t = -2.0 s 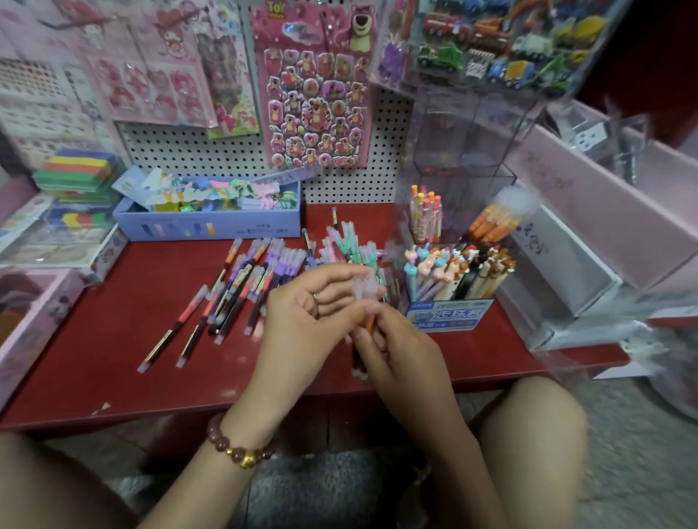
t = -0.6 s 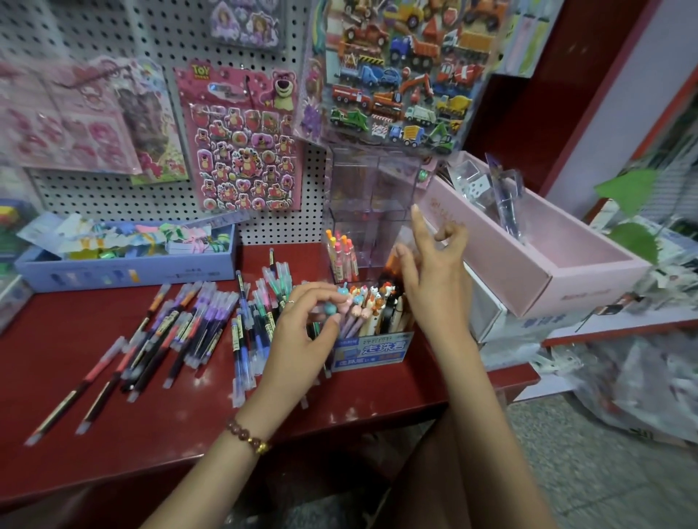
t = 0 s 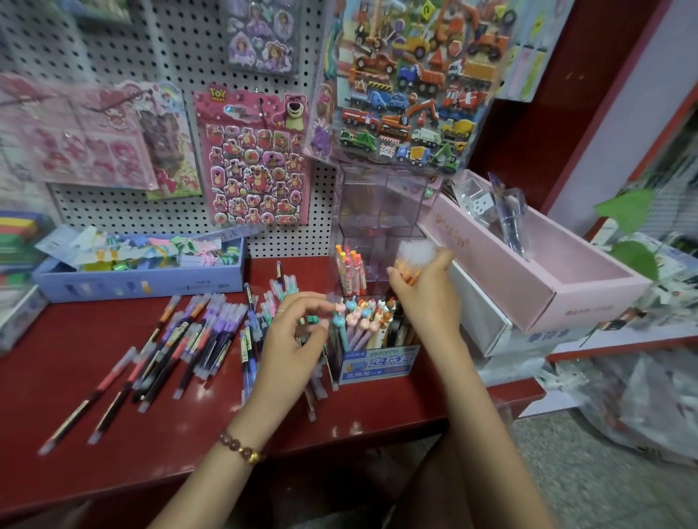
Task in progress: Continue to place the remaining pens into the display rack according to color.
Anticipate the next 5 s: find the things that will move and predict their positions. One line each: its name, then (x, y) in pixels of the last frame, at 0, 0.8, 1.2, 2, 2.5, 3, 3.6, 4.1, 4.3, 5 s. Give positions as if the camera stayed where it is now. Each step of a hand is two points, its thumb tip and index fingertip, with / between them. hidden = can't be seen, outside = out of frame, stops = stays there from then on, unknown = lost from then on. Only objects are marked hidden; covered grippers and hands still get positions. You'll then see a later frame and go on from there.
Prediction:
small bunch of orange pens: (406, 273) (401, 266) (386, 266) stops
orange pen with clear cap: (162, 321) (162, 321) (162, 321) (154, 332) (144, 306) (208, 385) (231, 417) (232, 398) (254, 389) (417, 257)
orange pen with clear cap: (188, 321) (188, 321) (188, 321) (188, 321) (188, 321) (188, 321) (183, 322) (215, 334) (261, 366) (415, 250)
left hand: (323, 323)/(339, 312) (309, 325)/(324, 320) (225, 342)/(237, 338) (159, 339)/(144, 346) (144, 314)/(137, 324) (169, 352)/(181, 341) (175, 343)/(168, 337) (183, 375)/(195, 359) (219, 403)/(237, 395) (298, 340)/(321, 336)
right hand: (394, 267)/(434, 252) (387, 271)/(442, 241) (324, 303)/(321, 312) (195, 385)/(192, 393) (203, 371)/(196, 368) (213, 348)/(221, 370) (242, 382)/(238, 405) (239, 367)/(232, 357) (267, 359)/(252, 349) (447, 237)/(436, 264)

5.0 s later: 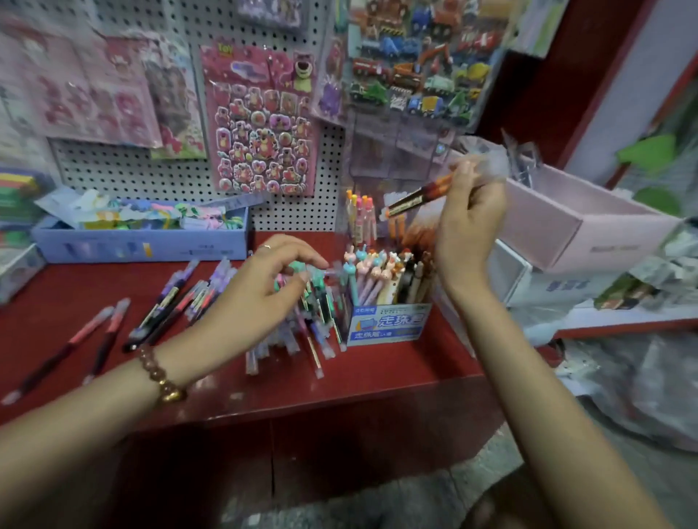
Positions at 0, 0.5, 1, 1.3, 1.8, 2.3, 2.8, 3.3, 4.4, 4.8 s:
large bundle of orange pens: (423, 231) (423, 231) (415, 226) (412, 227) (401, 221) (417, 224) (422, 219) stops
orange pen with clear cap: (432, 194) (417, 193) hidden hidden hidden hidden hidden hidden hidden hidden
left hand: (308, 273)/(332, 269) (348, 216)/(362, 188) (372, 227)/(386, 202) (366, 225)/(381, 204) (362, 223)/(378, 202) stops
right hand: (467, 163)/(455, 187) (410, 175)/(420, 165) (411, 174)/(414, 171) (408, 177)/(415, 183) (391, 191)/(393, 188) (413, 190)/(433, 181) (397, 204)/(443, 198) (400, 196)/(450, 184) (390, 203)/(450, 186) (399, 197)/(451, 188)

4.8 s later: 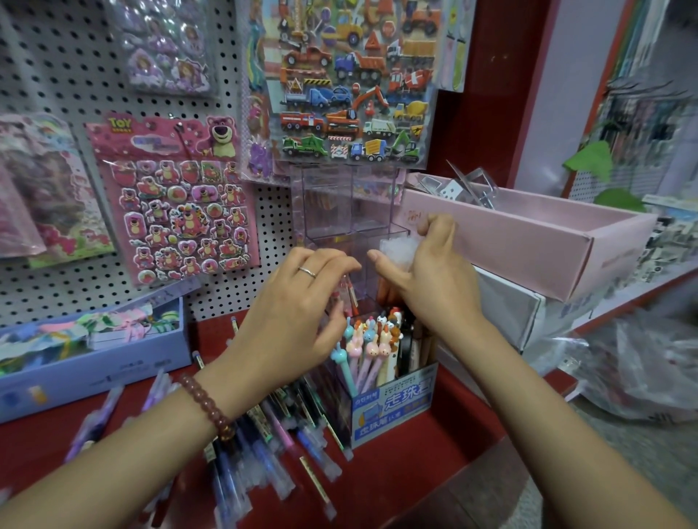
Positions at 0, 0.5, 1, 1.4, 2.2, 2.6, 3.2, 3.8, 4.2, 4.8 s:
red pen with clear cap: hidden hidden hidden hidden (142, 479) (142, 480) (140, 448) (203, 417) (189, 430) (238, 317)
red pen with clear cap: hidden hidden hidden hidden hidden hidden hidden hidden (80, 482) (225, 314)
left hand: (338, 298)/(349, 264) (339, 299)/(350, 265) (337, 309)/(353, 255) (271, 325)/(283, 287) outside/(176, 462) (148, 522)/(151, 463) (124, 487)/(116, 514) outside/(108, 500) (81, 498)/(65, 464) (197, 375)/(211, 334)
right hand: (372, 250)/(423, 229) (378, 269)/(433, 229) (373, 268)/(430, 228) (364, 280)/(363, 295) (200, 507)/(212, 444) (194, 477)/(197, 433) (157, 455)/(164, 482) (189, 407)/(182, 443) (168, 421)/(167, 451) (197, 333)/(199, 340)

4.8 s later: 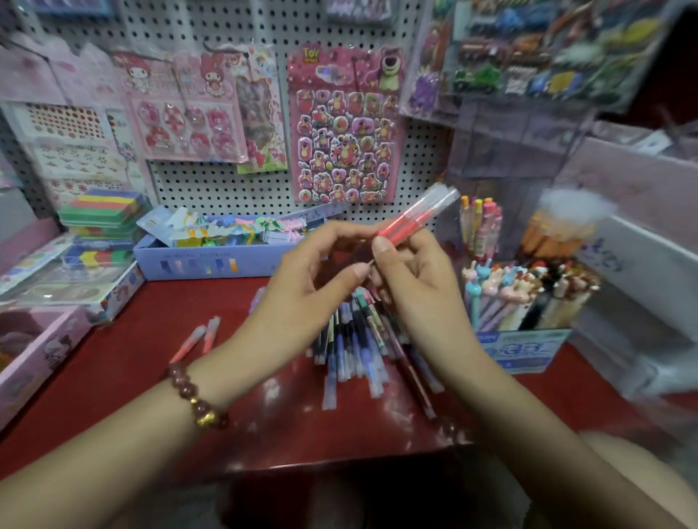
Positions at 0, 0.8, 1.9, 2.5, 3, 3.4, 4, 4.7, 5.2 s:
red pen with clear cap: (409, 227) (626, 200) (546, 208) (509, 205) (515, 208) (547, 207) (539, 205) (517, 224) (519, 217)
red pen with clear cap: (399, 222) (621, 192) (536, 207) (504, 202) (510, 205) (541, 204) (533, 202) (512, 221) (514, 214)
bunch of pink and orange click pens: (479, 226) (481, 226) (509, 222) (486, 219) (496, 221) (477, 225) (498, 215) (497, 225) (498, 218)
left hand: (371, 265)/(388, 235) (487, 237)/(461, 198) (526, 230)/(523, 189) (502, 221)/(505, 180) (503, 214)/(536, 160) (512, 236)/(466, 207) (514, 232)/(495, 195) (498, 229)/(506, 189) (509, 211)/(539, 183)
right hand: (373, 234)/(375, 239) (647, 166)/(646, 177) (518, 210)/(541, 227) (506, 220)/(512, 208) (516, 202)/(520, 176) (535, 197)/(543, 186) (523, 199)/(530, 202) (522, 208)/(537, 180) (512, 224)/(533, 194)

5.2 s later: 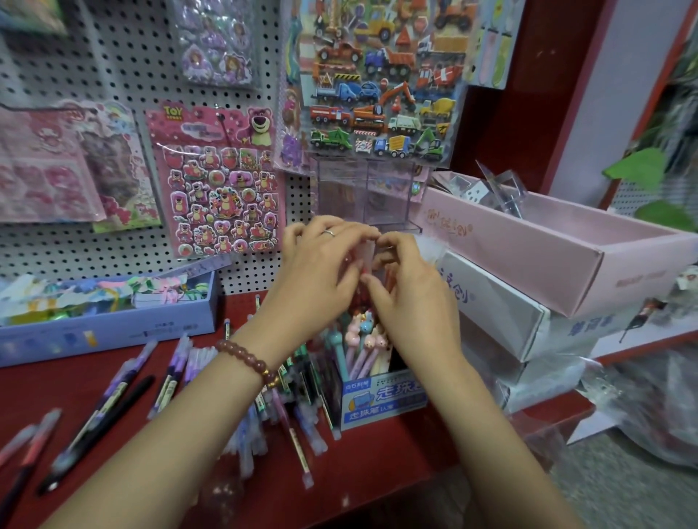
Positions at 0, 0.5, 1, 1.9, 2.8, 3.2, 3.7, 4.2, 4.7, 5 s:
red pen with clear cap: (10, 449) (10, 449) (10, 449) outside (23, 528) outside (177, 354) (448, 268) (425, 268) (392, 260)
red pen with clear cap: (27, 465) (27, 465) (27, 465) (27, 465) (7, 482) (4, 450) (254, 298) (455, 248) (410, 256) (374, 258)
bunch of pink and orange click pens: (350, 266) (348, 266) (334, 273) (334, 273) (334, 273) (334, 273) (334, 273) (346, 274) (357, 276) (364, 277)
left hand: (356, 259)/(379, 232) (364, 267)/(363, 238) (298, 267)/(317, 242) outside/(13, 454) (39, 494)/(25, 464) (1, 472)/(2, 444) (237, 325)/(264, 322) (350, 287)/(386, 264) (358, 276)/(365, 261) (351, 281)/(364, 256)
right hand: (361, 271)/(374, 242) (369, 267)/(377, 268) (341, 247)/(336, 257) (56, 512)/outside (135, 396)/(127, 423) (136, 387)/(120, 427) (278, 271)/(268, 303) (489, 226)/(483, 243) (428, 226)/(439, 254) (371, 254)/(385, 262)

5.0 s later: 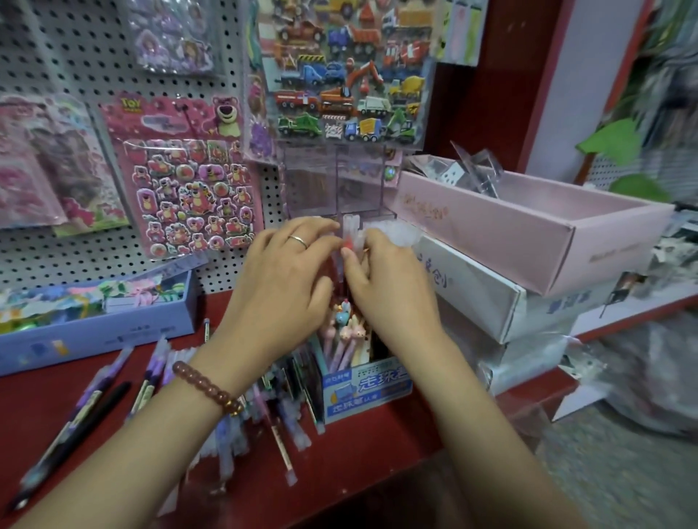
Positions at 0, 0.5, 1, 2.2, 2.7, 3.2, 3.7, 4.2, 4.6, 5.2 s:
red pen with clear cap: (353, 247) (338, 258) (334, 263) hidden hidden hidden hidden hidden hidden hidden
red pen with clear cap: (347, 247) (335, 259) (335, 261) hidden hidden hidden hidden hidden hidden hidden
black pen: (73, 444) (73, 444) (73, 444) (73, 444) (68, 439) (174, 347) (372, 238) (354, 252) (346, 253) (348, 253)
bunch of pink and orange click pens: (336, 267) (312, 256) (319, 259) (313, 266) stops
left hand: (322, 272)/(337, 246) (299, 269)/(317, 214) (316, 284)/(335, 258) (72, 386)/(87, 377) (52, 468)/(47, 447) (152, 363)/(151, 357) (235, 316)/(244, 296) (271, 316)/(286, 290) (262, 317)/(283, 288) (321, 278)/(290, 245)
right hand: (342, 242)/(358, 251) (334, 261)/(348, 225) (358, 252)/(345, 233) (130, 457)/(107, 479) (124, 487)/(105, 511) (192, 358)/(178, 317) (357, 244)/(360, 256) (342, 258)/(361, 249) (337, 257)/(356, 269) (340, 261)/(358, 261)

